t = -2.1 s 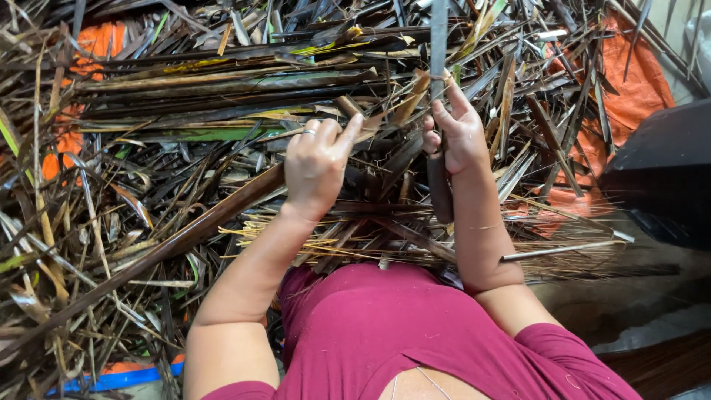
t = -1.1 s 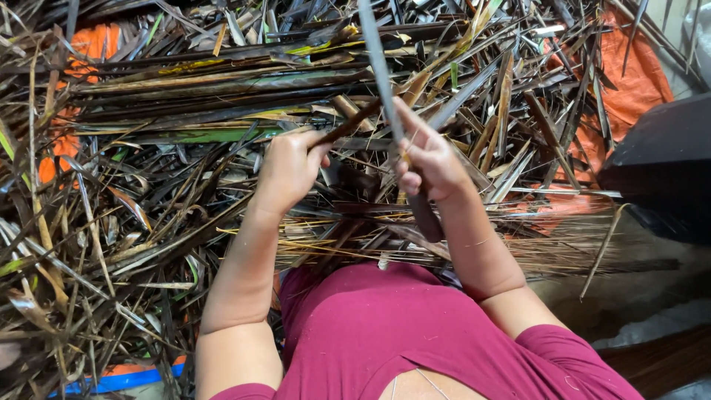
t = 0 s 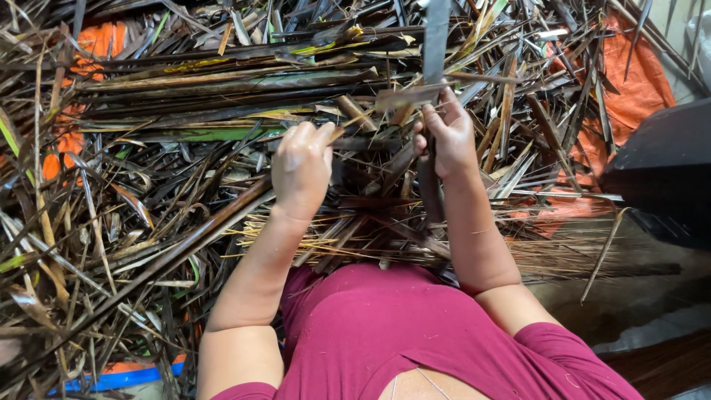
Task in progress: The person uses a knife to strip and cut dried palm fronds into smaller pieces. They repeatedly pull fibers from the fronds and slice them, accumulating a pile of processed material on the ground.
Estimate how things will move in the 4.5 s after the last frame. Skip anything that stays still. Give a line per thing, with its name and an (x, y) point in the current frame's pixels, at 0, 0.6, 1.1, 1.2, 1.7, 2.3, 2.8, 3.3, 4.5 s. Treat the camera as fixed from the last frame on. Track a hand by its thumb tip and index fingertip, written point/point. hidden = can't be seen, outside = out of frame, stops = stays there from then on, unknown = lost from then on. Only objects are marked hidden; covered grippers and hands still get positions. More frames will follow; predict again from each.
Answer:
large knife with dark handle: (431, 100) (396, 110) (379, 131) (403, 115) (438, 109) (356, 150) (362, 126) (408, 97) (423, 94)
long dried brown palm leaflet: (211, 228) (207, 201) (209, 213) (208, 213) (207, 210) (227, 209) (214, 220) (204, 230) (197, 211)
left hand: (326, 145)/(331, 129) (334, 123)/(341, 110) (337, 132)/(350, 119) (329, 138)/(345, 122) (325, 157)/(335, 138) (331, 144)/(335, 153) (342, 140)/(343, 141) (322, 144)/(327, 131) (312, 133)/(326, 116)
right hand: (427, 106)/(436, 79) (400, 129)/(405, 88) (382, 155)/(390, 108) (405, 137)/(416, 93) (436, 122)/(450, 81) (368, 176)/(363, 130) (368, 142)/(369, 130) (409, 122)/(405, 95) (421, 107)/(426, 69)

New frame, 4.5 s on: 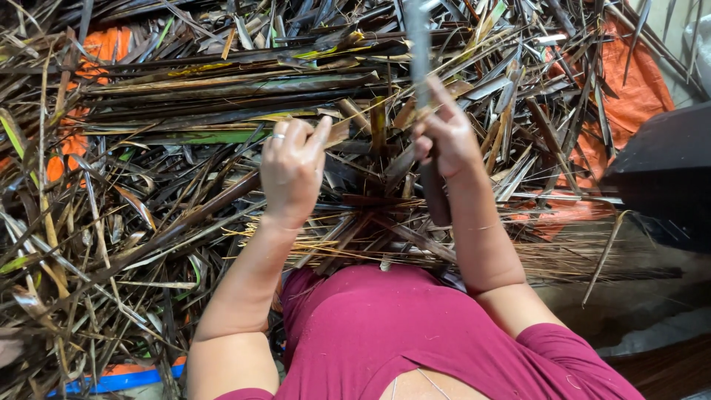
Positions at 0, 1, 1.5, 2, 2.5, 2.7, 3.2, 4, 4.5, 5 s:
large knife with dark handle: (423, 100) (352, 149) (357, 120) (358, 131) (388, 114) (369, 125) (396, 113) (340, 150) (348, 127) (356, 137)
long dried brown palm leaflet: (200, 214) (224, 223) (223, 222) (214, 215) (207, 223) (213, 226) (206, 228) (217, 220) (212, 226) (207, 217)
left hand: (313, 138)/(328, 122) (320, 145)/(328, 151) (339, 138)/(343, 144) (335, 127)/(337, 126) (323, 133)/(332, 119) (336, 137)/(341, 128) (331, 140)/(338, 132) (316, 143)/(318, 148) (337, 144)/(338, 140) (323, 130)/(329, 134)
right hand: (422, 113)/(427, 75) (365, 175)/(359, 130) (368, 145)/(363, 123) (367, 153)/(355, 114) (392, 125)/(387, 122) (376, 152)/(372, 105) (400, 135)/(398, 89) (355, 180)/(345, 134) (353, 153)/(355, 147) (360, 155)/(356, 114)

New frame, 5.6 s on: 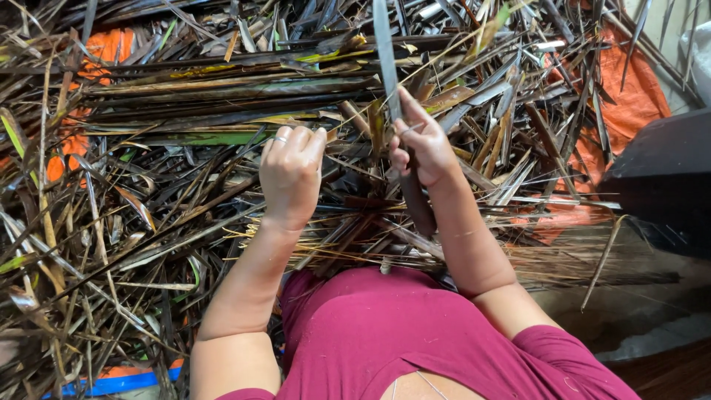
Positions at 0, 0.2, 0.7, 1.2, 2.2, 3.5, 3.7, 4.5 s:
large knife with dark handle: (396, 113) (384, 123) (383, 124) (392, 129) (360, 153) (461, 85) (367, 139) (449, 77)
long dried brown palm leaflet: (200, 213) (196, 214) (158, 61) (246, 209) (211, 220) (200, 181) (215, 185) (192, 205)
left hand: (319, 135)/(321, 137) (304, 126)/(309, 132) outside/(104, 15) (362, 151)/(360, 143) (339, 150)/(332, 154) (287, 128)/(283, 133) (323, 128)/(319, 137) (262, 170)/(260, 172)
right hand: (399, 123)/(404, 88) (388, 135)/(390, 97) (394, 165)/(380, 114) (400, 164)/(389, 118) (366, 183)/(369, 130) (452, 86)/(455, 61) (378, 168)/(371, 123) (451, 80)/(451, 41)

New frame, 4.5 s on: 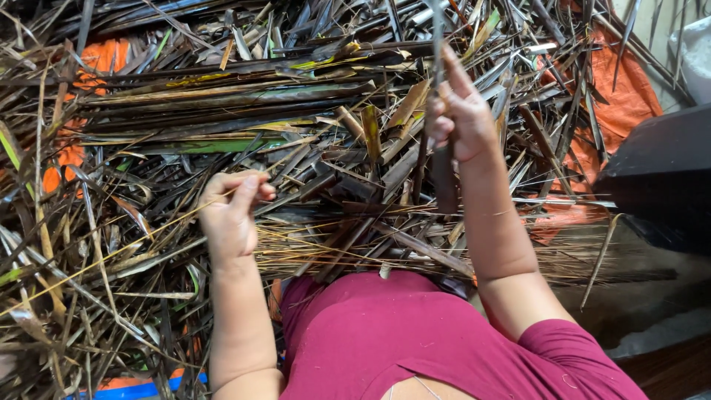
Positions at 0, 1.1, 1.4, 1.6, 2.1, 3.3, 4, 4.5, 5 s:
large knife with dark handle: (439, 83) (364, 135) (414, 105) (453, 90) (512, 79) (423, 131) (520, 128) (412, 152) (401, 151)
long dried brown palm leaflet: (183, 217) (249, 245) (210, 238) (179, 234) (172, 173) (348, 158) hidden hidden hidden
long green-brown palm leaflet: hidden hidden hidden hidden hidden (222, 109) (222, 109) (233, 104) (236, 195)
left hand: (254, 180)/(252, 182) (321, 167)/(315, 175) (284, 182)/(274, 189) (238, 195)/(228, 198) (133, 207)/(127, 221) (318, 178)/(318, 175) (359, 192)/(341, 195) (315, 105)/(314, 104) (357, 149)/(366, 131)
right hand: (440, 86)/(439, 48) (371, 156)/(365, 111) (417, 121)/(419, 75) (453, 103)/(455, 60) (509, 85)/(525, 54) (427, 159)/(432, 111) (500, 150)/(540, 113) (412, 179)/(429, 133) (408, 176)/(413, 133)

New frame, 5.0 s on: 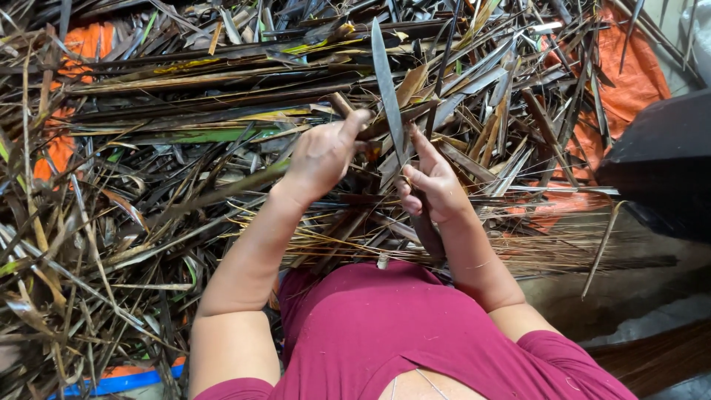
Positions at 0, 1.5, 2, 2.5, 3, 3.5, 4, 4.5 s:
large knife with dark handle: (399, 142) (356, 135) (424, 89) (360, 142) (451, 89) (367, 130) (399, 106) (368, 149)
long green-brown palm leaflet: (228, 191) (209, 226) (178, 259) (182, 204) (183, 225) (216, 252) (205, 255) (234, 250)
left hand: (353, 141)/(363, 122) (343, 146)/(345, 151) (312, 151)/(306, 153) (336, 133)/(335, 144) (306, 147)/(305, 147) (344, 145)/(341, 144) (336, 158)/(336, 159) (341, 159)/(341, 156)
right hand: (406, 168)/(412, 124) (368, 164)/(366, 150) (419, 101)/(421, 90) (377, 169)/(374, 142) (449, 92)/(473, 61) (379, 158)/(378, 112) (396, 127)/(416, 72) (373, 176)/(376, 129)

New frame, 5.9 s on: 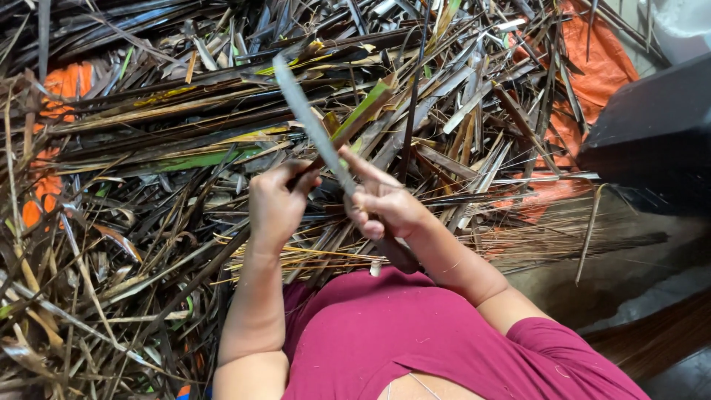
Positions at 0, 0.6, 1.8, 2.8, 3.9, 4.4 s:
large knife with dark handle: (337, 167) (327, 159) (410, 94) (424, 96) (344, 162) (373, 142)
long green-brown palm leaflet: (211, 267) (201, 263) (158, 266) (178, 288) (214, 268) (200, 269)
left hand: (318, 174)/(319, 174) (315, 172)/(320, 176) (267, 151)/(274, 144) (284, 182)/(289, 187) (319, 179)/(325, 174) (317, 184)/(325, 173)
right hand: (354, 199)/(345, 149) (340, 185)/(338, 156) (404, 91)/(407, 65) (421, 105)/(433, 64) (351, 186)/(349, 139) (378, 161)/(381, 118)

